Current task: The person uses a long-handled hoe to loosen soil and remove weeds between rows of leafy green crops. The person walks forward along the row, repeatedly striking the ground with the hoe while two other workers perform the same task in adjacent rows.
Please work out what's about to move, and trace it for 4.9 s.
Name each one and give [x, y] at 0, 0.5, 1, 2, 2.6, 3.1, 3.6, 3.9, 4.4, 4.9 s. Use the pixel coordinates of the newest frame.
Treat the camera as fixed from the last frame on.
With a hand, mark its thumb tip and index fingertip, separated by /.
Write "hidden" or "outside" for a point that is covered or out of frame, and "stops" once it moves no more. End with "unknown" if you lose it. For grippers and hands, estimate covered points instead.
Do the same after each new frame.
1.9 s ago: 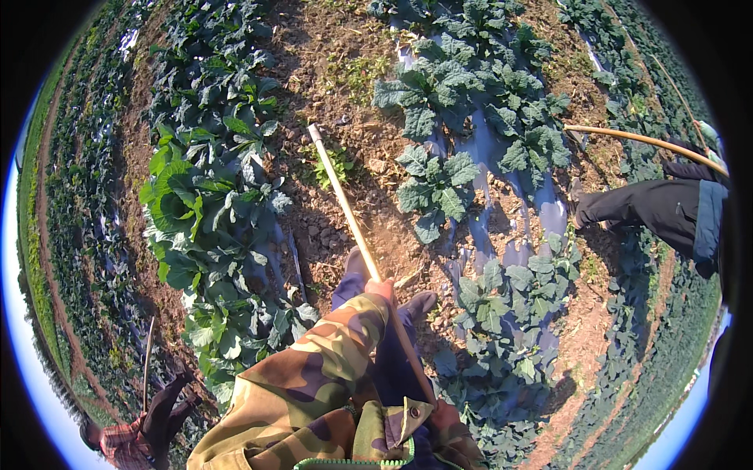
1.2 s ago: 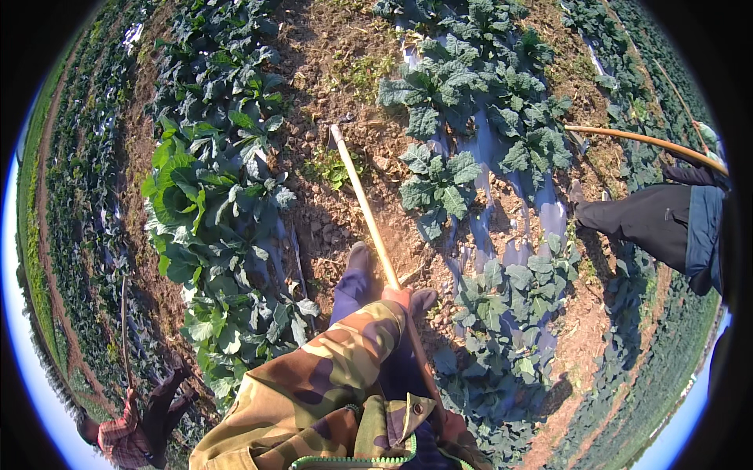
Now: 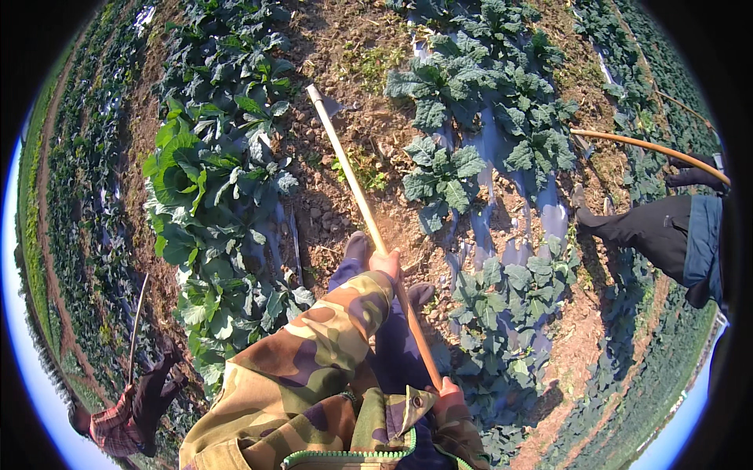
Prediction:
long wooden-handled hoe: [376, 237] [400, 276] [344, 224] [359, 234] [345, 251] [378, 268] [359, 258] [364, 265] [368, 265] [349, 245]
left hand: [397, 250]/[396, 261] [436, 323]/[435, 328] [369, 234]/[368, 242] [385, 252]/[385, 261] [375, 268]/[372, 276] [404, 284]/[401, 292] [384, 271]/[382, 279] [394, 286]/[392, 293] [395, 282]/[395, 292] [374, 259]/[372, 267]
right hand: [428, 388]/[440, 384] [452, 435]/[464, 436] [412, 357]/[425, 355] [429, 386]/[440, 385] [418, 383]/[429, 385] [443, 424]/[450, 422] [438, 408]/[442, 403] [445, 412]/[452, 411] [437, 417]/[448, 412] [433, 390]/[443, 389]

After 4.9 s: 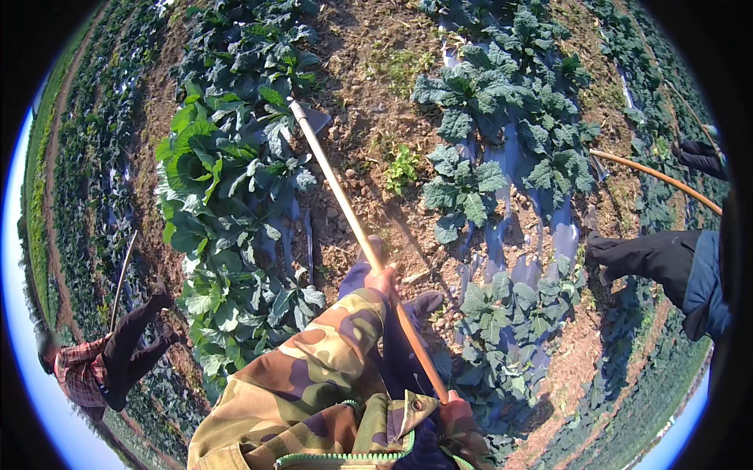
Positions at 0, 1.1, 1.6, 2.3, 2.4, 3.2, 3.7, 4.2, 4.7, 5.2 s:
long wooden-handled hoe: [368, 251] [392, 280] [388, 274] [408, 281] [419, 298] [414, 243] [423, 286] [390, 189] [400, 214] [391, 192]
left hand: [393, 268]/[390, 276] [420, 308]/[416, 318] [413, 299]/[411, 306] [430, 306]/[428, 312] [438, 316]/[435, 322] [433, 262]/[430, 272] [448, 324]/[446, 330] [419, 221]/[415, 230] [430, 237]/[432, 253] [421, 214]/[418, 223]
right hand: [438, 400]/[447, 399] [436, 431]/[445, 424] [440, 430]/[447, 426] [443, 440]/[452, 437] [445, 447]/[453, 443] [444, 403]/[453, 401] [448, 450]/[460, 451] [442, 335]/[451, 330] [474, 365]/[487, 365] [454, 362]/[468, 358]

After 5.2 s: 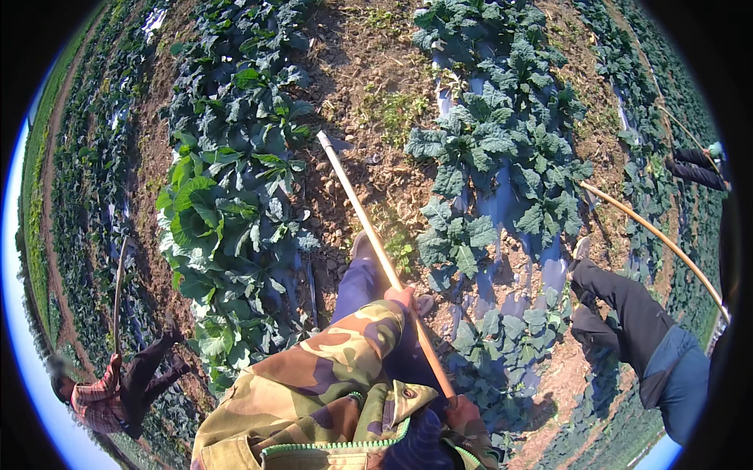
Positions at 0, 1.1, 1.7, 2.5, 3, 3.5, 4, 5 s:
long wooden-handled hoe: [387, 267] [369, 211] [383, 248] [355, 211] [371, 246] [369, 246] [380, 278] [384, 264]
left hand: [415, 286]/[411, 295] [408, 253]/[406, 264] [402, 254]/[402, 266] [376, 224]/[374, 231] [400, 272]/[397, 281] [402, 273]/[397, 280] [406, 296]/[402, 300] [409, 290]/[407, 296]
right hand: [441, 409]/[453, 404] [423, 341]/[435, 336] [442, 409]/[450, 397] [399, 345]/[413, 341] [429, 392]/[439, 388] [440, 391]/[446, 388] [459, 428]/[463, 429] [439, 422]/[445, 421]

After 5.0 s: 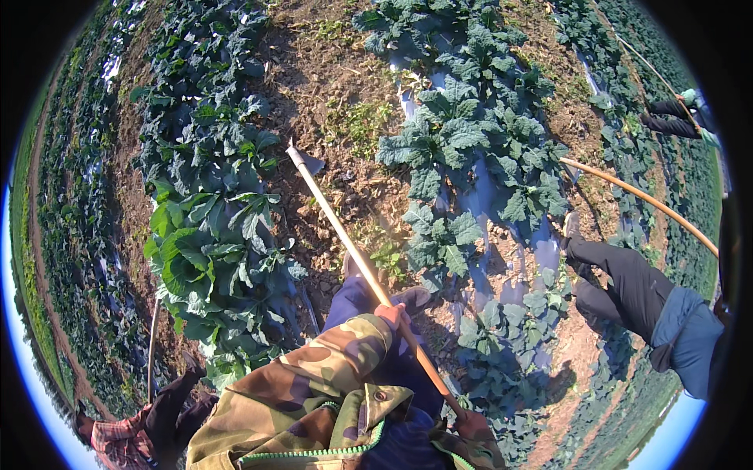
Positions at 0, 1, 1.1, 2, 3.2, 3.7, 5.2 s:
long wooden-handled hoe: [373, 282] [447, 290] [446, 286] [422, 292] [405, 203] [403, 210] [413, 243]
left hand: [402, 303]/[401, 310] [466, 329]/[462, 332] [464, 323]/[461, 326] [444, 335]/[438, 338] [425, 230]/[421, 241] [424, 243]/[418, 251] [435, 279]/[430, 288]
right hand: [453, 423]/[459, 421] [460, 441]/[459, 439] [459, 438]/[458, 436] [448, 448]/[450, 446] [423, 338]/[433, 338] [419, 356]/[431, 351] [421, 390]/[432, 390]

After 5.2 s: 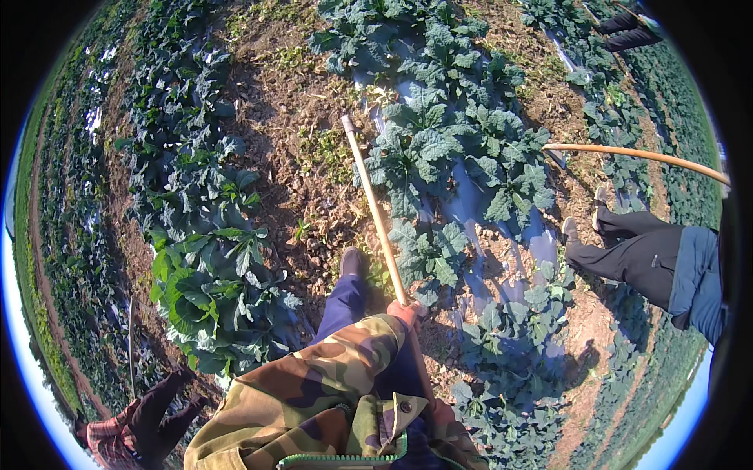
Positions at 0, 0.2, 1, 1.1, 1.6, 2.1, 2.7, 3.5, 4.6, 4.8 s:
long wooden-handled hoe: [392, 267] [391, 264] [388, 277] [383, 263] [415, 304] [378, 236] [389, 266] [353, 237] [363, 264] [372, 270]
left hand: [418, 299]/[413, 309] [417, 297]/[416, 306] [412, 298]/[408, 306] [408, 285]/[403, 293] [445, 355]/[439, 363] [406, 269]/[404, 278] [419, 300]/[413, 308] [385, 266]/[383, 275] [390, 283]/[387, 292] [396, 283]/[393, 297]
right hand: [416, 406]/[429, 404] [421, 406]/[435, 405] [428, 425]/[438, 423] [426, 416]/[435, 414] [450, 462]/[457, 463] [425, 381]/[435, 380] [432, 416]/[442, 413] [404, 367]/[415, 362] [420, 408]/[431, 403] [429, 420]/[440, 416]

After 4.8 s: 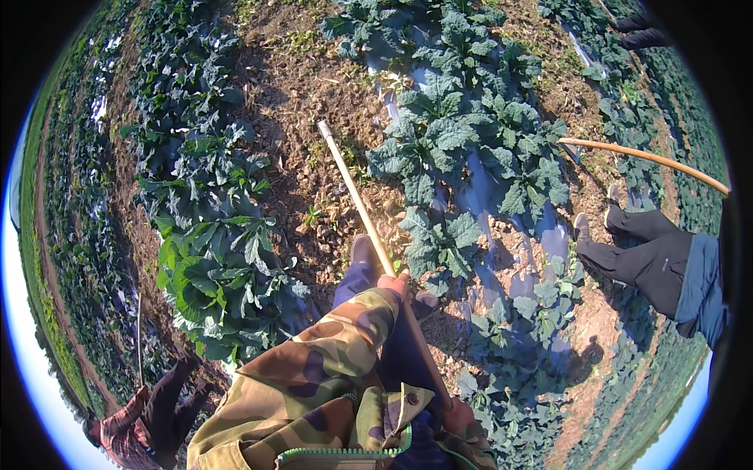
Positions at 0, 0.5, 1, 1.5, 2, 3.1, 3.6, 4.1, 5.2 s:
long wooden-handled hoe: [385, 260] [417, 300] [366, 246] [364, 241] [374, 233] [365, 237] [374, 199] [370, 246] [358, 241]
left hand: [409, 274]/[405, 288] [440, 320]/[435, 328] [389, 258]/[385, 267] [397, 266]/[393, 271] [409, 280]/[405, 290] [393, 267]/[390, 276] [404, 231]/[400, 240] [397, 262]/[395, 269] [378, 244]/[379, 253]
right hand: [436, 414]/[447, 410] [454, 450]/[465, 452] [426, 391]/[437, 385] [438, 386]/[446, 384] [411, 376]/[420, 373] [409, 380]/[421, 378] [413, 346]/[424, 344] [439, 402]/[449, 398] [440, 363]/[453, 353]

